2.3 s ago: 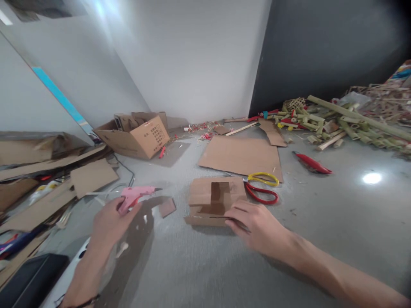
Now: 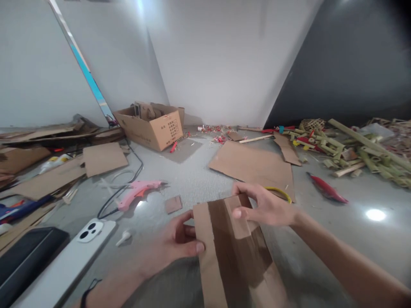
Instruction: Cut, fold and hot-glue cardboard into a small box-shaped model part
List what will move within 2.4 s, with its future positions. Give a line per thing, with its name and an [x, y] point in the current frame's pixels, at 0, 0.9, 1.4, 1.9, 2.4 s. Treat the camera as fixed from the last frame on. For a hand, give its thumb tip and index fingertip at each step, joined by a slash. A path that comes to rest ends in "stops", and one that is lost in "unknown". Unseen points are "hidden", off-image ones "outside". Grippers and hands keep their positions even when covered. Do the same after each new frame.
small folded cardboard box: [235, 252] [234, 259] stops
left hand: [205, 248]/[213, 213] [208, 255]/[208, 213] [206, 260]/[205, 214] stops
right hand: [232, 213]/[241, 205] [230, 222]/[239, 226] [228, 221]/[232, 226] [229, 221]/[228, 225] [229, 220]/[226, 223]

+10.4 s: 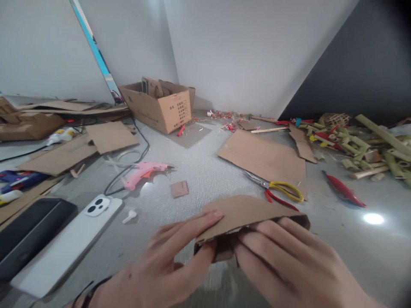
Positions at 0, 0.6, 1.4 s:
small folded cardboard box: [247, 222] [263, 247] [258, 249]
left hand: [194, 248]/[220, 241] [245, 214]/[236, 242] [256, 197]/[246, 217]
right hand: [255, 252]/[237, 256] [291, 229]/[293, 256] [282, 211]/[286, 228]

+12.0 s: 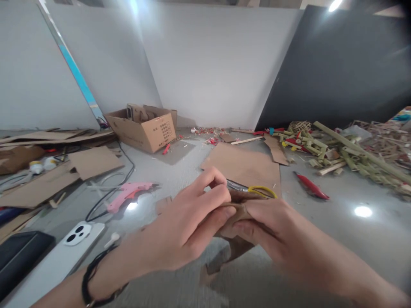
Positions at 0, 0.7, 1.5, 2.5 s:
small folded cardboard box: [235, 229] [219, 246] [211, 251] [212, 253]
left hand: [224, 205]/[220, 225] [226, 198]/[215, 214] [227, 196]/[215, 212] [227, 198]/[211, 215]
right hand: [240, 220]/[235, 244] [239, 218]/[247, 236] [230, 221]/[246, 240] [229, 226]/[237, 245]

